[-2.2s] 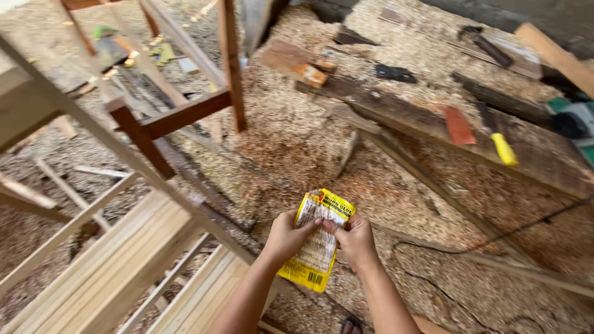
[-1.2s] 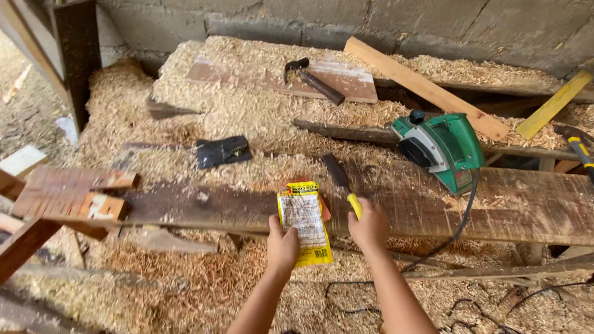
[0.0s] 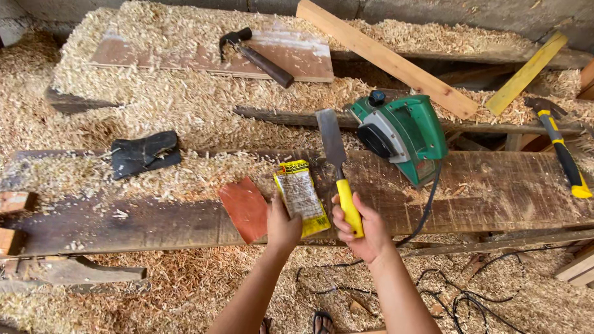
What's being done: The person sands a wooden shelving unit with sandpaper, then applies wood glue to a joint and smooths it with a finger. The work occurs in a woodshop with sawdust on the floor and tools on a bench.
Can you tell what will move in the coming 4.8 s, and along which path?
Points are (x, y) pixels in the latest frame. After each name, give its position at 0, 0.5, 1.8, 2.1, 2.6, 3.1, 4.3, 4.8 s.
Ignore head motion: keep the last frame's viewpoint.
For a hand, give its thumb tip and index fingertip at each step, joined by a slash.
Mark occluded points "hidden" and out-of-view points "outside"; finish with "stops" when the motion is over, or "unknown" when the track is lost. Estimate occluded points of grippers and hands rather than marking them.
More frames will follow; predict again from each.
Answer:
yellow wood glue pouch: (301, 198) (295, 192) (299, 180) (296, 177) (297, 177) (296, 176) (312, 184) (324, 183)
yellow-handled chisel: (343, 184) (341, 179) (340, 219) (340, 214) (336, 211) (326, 192) (357, 208) (363, 220)
left hand: (296, 211)/(279, 187) (329, 187)/(329, 206) (301, 221)/(294, 186) (300, 215)/(291, 181) (302, 217)/(292, 181) (307, 212)/(293, 179) (334, 218)/(332, 215) (338, 219)/(335, 208)
right hand: (355, 195)/(336, 202) (338, 193)/(338, 194) (346, 232)/(323, 208) (343, 224)/(320, 203) (339, 219)/(317, 197) (328, 203)/(309, 180) (358, 220)/(340, 194) (366, 233)/(348, 205)

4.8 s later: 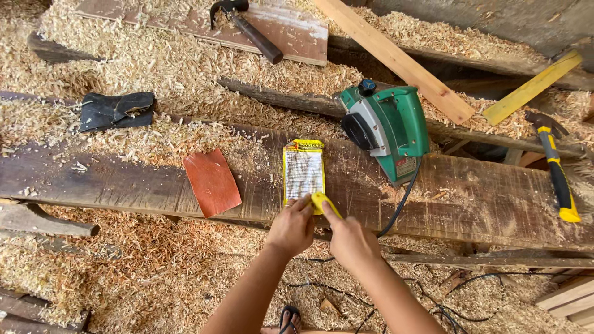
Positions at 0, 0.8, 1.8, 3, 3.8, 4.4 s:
yellow wood glue pouch: (303, 175) (304, 175) (284, 170) (296, 173) (278, 167) (275, 163)
yellow-handled chisel: (335, 217) (332, 206) (328, 198) (319, 177) (319, 212) (291, 176)
left hand: (312, 214)/(312, 203) (309, 226)/(311, 208) (299, 217)/(299, 198) (296, 229)/(297, 192) (291, 227)/(291, 199) (293, 227)/(296, 200)
right hand: (339, 232)/(326, 201) (330, 215)/(322, 186) (330, 210)/(317, 186) (316, 184)/(311, 161) (326, 225)/(305, 198) (295, 185)/(276, 161)

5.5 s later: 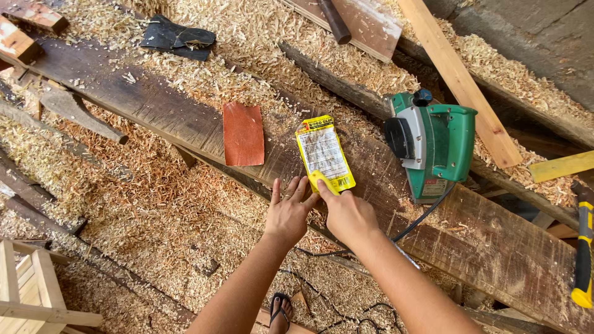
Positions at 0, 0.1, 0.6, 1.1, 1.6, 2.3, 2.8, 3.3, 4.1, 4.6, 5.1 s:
yellow wood glue pouch: (324, 155) (324, 156) (321, 153) (313, 151) (316, 152) (313, 150) (316, 150) (326, 166) (329, 174) stops
yellow-handled chisel: (334, 197) (333, 192) (330, 171) (335, 200) (333, 195) (331, 199) (334, 201) (348, 188) (339, 178) (335, 186) (331, 202)
left hand: (295, 212)/(318, 190) (295, 211)/(318, 191) (300, 209)/(317, 189) (297, 207)/(315, 185) (293, 208)/(314, 189) (290, 209)/(314, 189) (290, 209)/(314, 188) (289, 208)/(307, 194) (302, 218)/(322, 190) (304, 223)/(322, 189) (306, 227)/(317, 194)
right hand: (339, 209)/(322, 182) (337, 205)/(322, 176) (328, 177)/(322, 153) (336, 209)/(324, 186) (329, 200)/(322, 179) (328, 205)/(320, 181) (331, 208)/(323, 182) (343, 193)/(340, 168) (337, 183)/(333, 157) (331, 194)/(326, 166) (327, 203)/(323, 176)

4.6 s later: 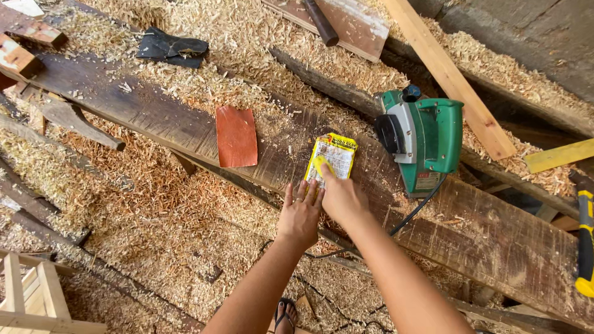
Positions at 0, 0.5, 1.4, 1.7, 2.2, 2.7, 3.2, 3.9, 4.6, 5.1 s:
yellow wood glue pouch: (329, 168) (331, 169) (331, 167) (331, 167) (331, 167) (332, 168) (332, 169) (330, 169) (329, 172) (320, 179)
yellow-handled chisel: (334, 183) (330, 199) (328, 176) (334, 200) (331, 202) (329, 208) (328, 211) (335, 178) (358, 176) (357, 153)
left hand: (306, 221)/(321, 187) (308, 225)/(317, 191) (319, 236)/(322, 198) (306, 227)/(317, 191) (306, 231)/(317, 199) (310, 235)/(317, 197) (311, 232)/(316, 196) (305, 231)/(315, 198) (316, 202)/(306, 208) (301, 178)/(298, 178)
right hand: (331, 191)/(325, 164) (327, 199)/(322, 173) (325, 177)/(324, 153) (332, 205)/(331, 180) (331, 209)/(322, 181) (327, 212)/(325, 187) (328, 216)/(324, 191) (333, 179)/(333, 159) (347, 179)/(353, 148) (352, 163)/(345, 137)

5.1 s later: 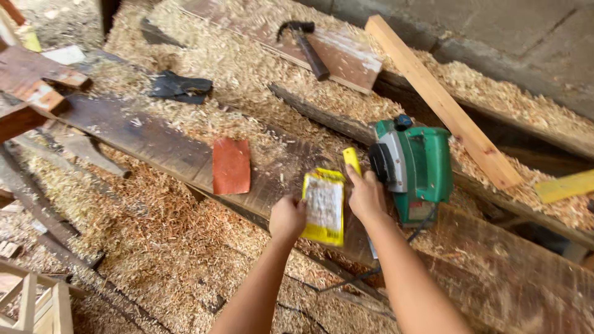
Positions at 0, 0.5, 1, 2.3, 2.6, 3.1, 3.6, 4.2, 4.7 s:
yellow wood glue pouch: (323, 206) (244, 214) outside outside outside outside outside outside outside
left hand: (304, 204)/(301, 205) (216, 214)/(223, 219) outside outside outside outside outside outside outside
right hand: (356, 190)/(348, 164) (248, 199)/(246, 193) outside/(33, 324) outside outside outside outside outside outside

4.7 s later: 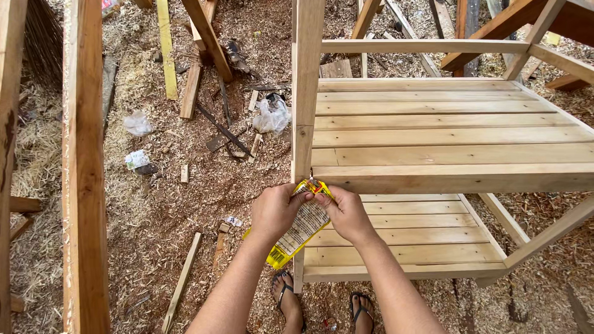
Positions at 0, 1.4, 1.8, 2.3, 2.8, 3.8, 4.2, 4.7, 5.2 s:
left hand: (312, 194)/(305, 186) (310, 193)/(304, 192) (312, 194)/(305, 199) (309, 193)/(304, 195) (308, 196)/(302, 201) (308, 190)/(301, 199) (308, 192)/(297, 198) (305, 193)/(295, 191) (308, 195)/(296, 192)
right hand: (316, 196)/(312, 192) (315, 194)/(313, 193) (316, 193)/(315, 200) (315, 195)/(315, 197) (314, 197)/(315, 198) (313, 190)/(318, 202) (311, 193)/(318, 199) (332, 194)/(316, 190) (339, 176)/(342, 178)

